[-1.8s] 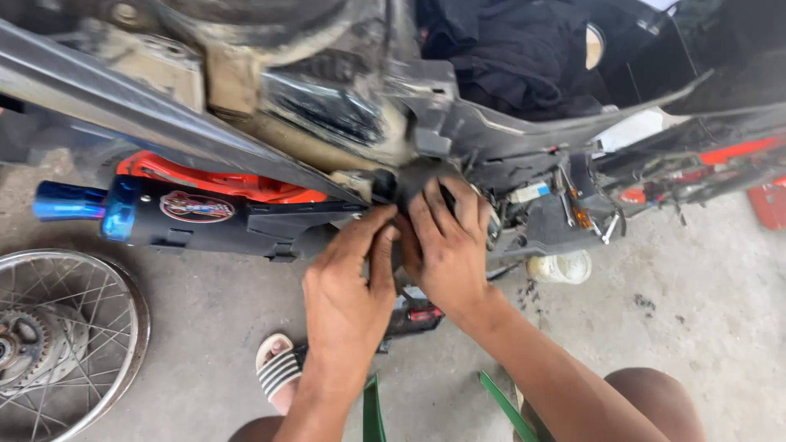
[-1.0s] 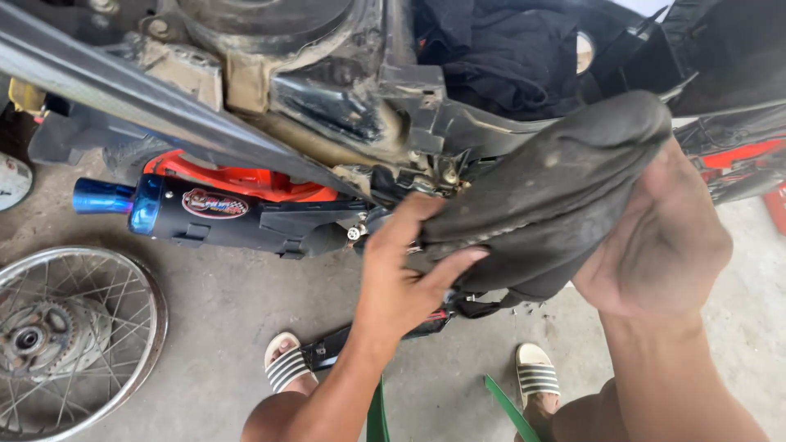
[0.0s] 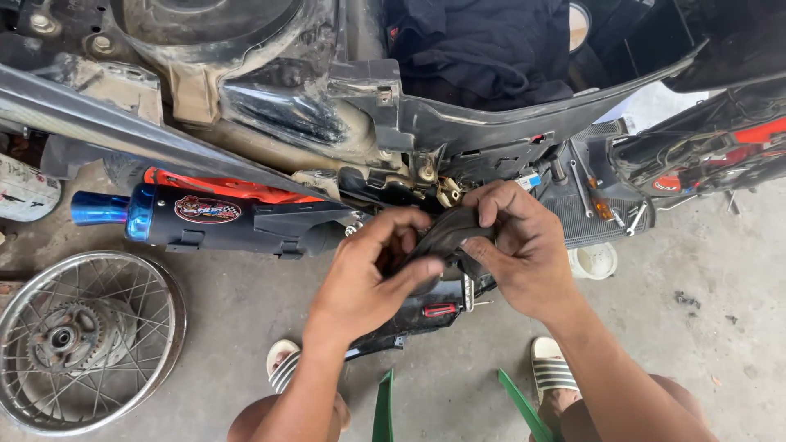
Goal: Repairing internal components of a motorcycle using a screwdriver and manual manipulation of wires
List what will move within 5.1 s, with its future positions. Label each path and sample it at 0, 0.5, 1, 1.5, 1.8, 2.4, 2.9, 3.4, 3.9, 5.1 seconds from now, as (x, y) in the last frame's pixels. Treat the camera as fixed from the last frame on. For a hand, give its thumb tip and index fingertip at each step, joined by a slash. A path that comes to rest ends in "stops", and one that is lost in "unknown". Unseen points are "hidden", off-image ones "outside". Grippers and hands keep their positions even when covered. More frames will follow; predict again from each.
dark grey cleaning rag: (445, 242) (425, 255) (450, 234) (448, 264) (439, 242) (448, 224) (462, 233) (446, 256) (370, 183) (340, 226)
left hand: (437, 272)/(422, 232) (403, 240)/(397, 242) (386, 217)/(391, 229) (434, 245)/(418, 237) (389, 204)/(378, 199) (377, 197)/(369, 197) (372, 197)/(364, 197) (357, 206)/(348, 204) (284, 194)/(286, 202) (243, 200)/(246, 211)
right hand: (457, 237)/(483, 226) (430, 284)/(448, 263) (524, 195)/(521, 201) (465, 255)/(465, 256) (443, 188)/(454, 165) (447, 184)/(452, 154) (474, 167)/(477, 149) (447, 175)/(444, 154) (365, 201)/(355, 168) (345, 197)/(323, 181)

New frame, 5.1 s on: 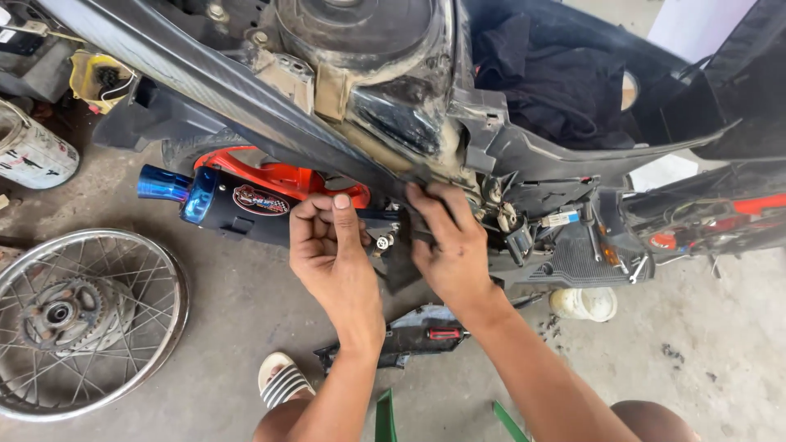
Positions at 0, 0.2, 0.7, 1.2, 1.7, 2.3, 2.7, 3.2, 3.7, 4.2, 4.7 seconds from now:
dark grey cleaning rag: (411, 233) (435, 236) (414, 202) (432, 241) (433, 261) (413, 250) (406, 225) (412, 220) (406, 212) (411, 227) (438, 303)
left hand: (345, 194)/(343, 204) (340, 197)/(338, 206) (347, 198)/(347, 209) (348, 192)/(348, 201) (423, 227)/(413, 224) (377, 225)/(367, 209) (362, 219)/(365, 208) (378, 223)/(381, 211) (396, 223)/(398, 209) (374, 221)/(383, 205) (396, 231)/(389, 222)
right hand: (419, 208)/(406, 191) (439, 214)/(435, 200) (408, 191)/(405, 185) (435, 213)/(436, 209) (460, 226)/(456, 222) (414, 206)/(407, 201) (431, 240)/(409, 206) (438, 226)/(412, 195) (432, 217)/(404, 190) (431, 229)/(402, 204) (476, 320)/(466, 274)

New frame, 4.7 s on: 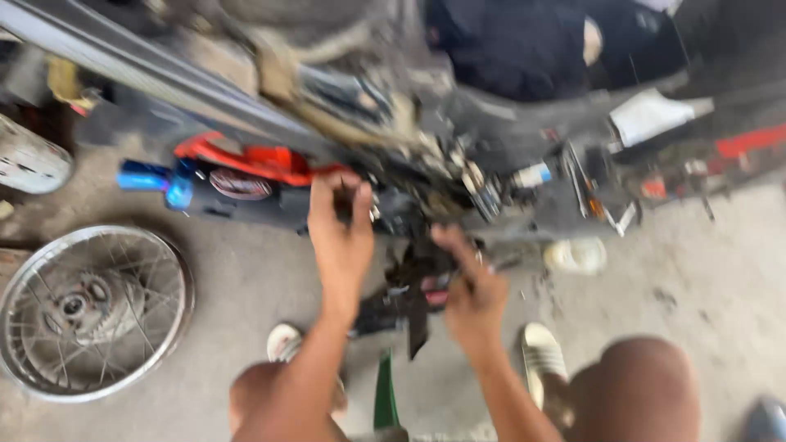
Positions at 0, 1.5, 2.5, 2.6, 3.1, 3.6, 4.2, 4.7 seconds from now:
dark grey cleaning rag: (420, 273) (405, 190) (445, 227) (437, 223) (338, 104) (365, 111) (368, 82) (367, 57)
left hand: (373, 204)/(365, 195) (394, 174)/(387, 179) (433, 192)/(431, 188) (416, 176)/(414, 172) (340, 179)/(353, 181) (328, 199)/(334, 195) (333, 201)/(347, 207) (331, 194)/(349, 202)
right hand: (458, 286)/(446, 242) (406, 161)/(423, 171) (429, 254)/(427, 238) (446, 233)/(441, 233) (352, 199)/(350, 97) (365, 221)/(369, 111) (329, 156)/(394, 84) (360, 96)/(382, 67)

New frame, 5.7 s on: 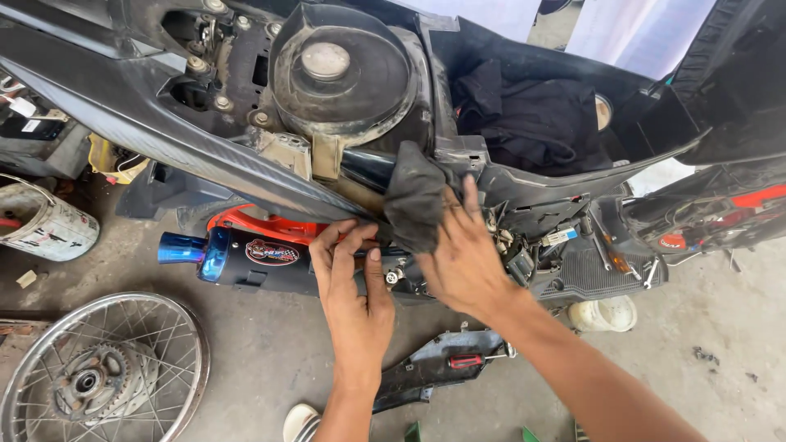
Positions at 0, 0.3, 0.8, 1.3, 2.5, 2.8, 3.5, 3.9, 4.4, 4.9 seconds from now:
dark grey cleaning rag: (418, 196) (424, 211) (428, 209) (460, 229) (398, 207) (371, 210) (458, 231) (412, 230) (440, 234) (521, 251)
left hand: (375, 256)/(373, 231) (377, 252)/(371, 234) (372, 252)/(364, 235) (379, 248)/(368, 232) (338, 251)/(342, 228) (337, 250)/(344, 232) (367, 250)/(369, 230) (360, 247)/(364, 227) (378, 252)/(384, 233) (423, 256)/(421, 209)
right hand: (419, 252)/(419, 210) (415, 259)/(413, 218) (437, 250)/(434, 226) (465, 265)/(464, 261) (401, 239)/(381, 180) (378, 230)/(365, 150) (473, 229)/(464, 191) (426, 235)/(420, 188) (449, 260)/(445, 213) (542, 256)/(538, 230)

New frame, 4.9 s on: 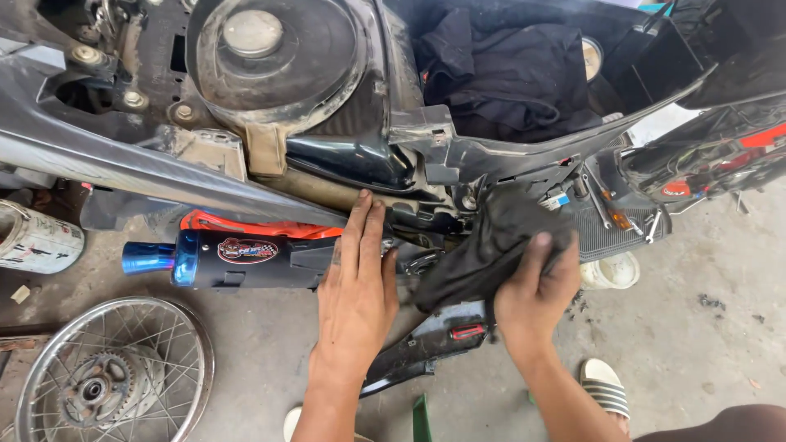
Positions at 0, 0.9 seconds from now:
dark grey cleaning rag: (497, 243) (498, 282)
right hand: (520, 247)/(515, 218) (536, 266)/(533, 251)

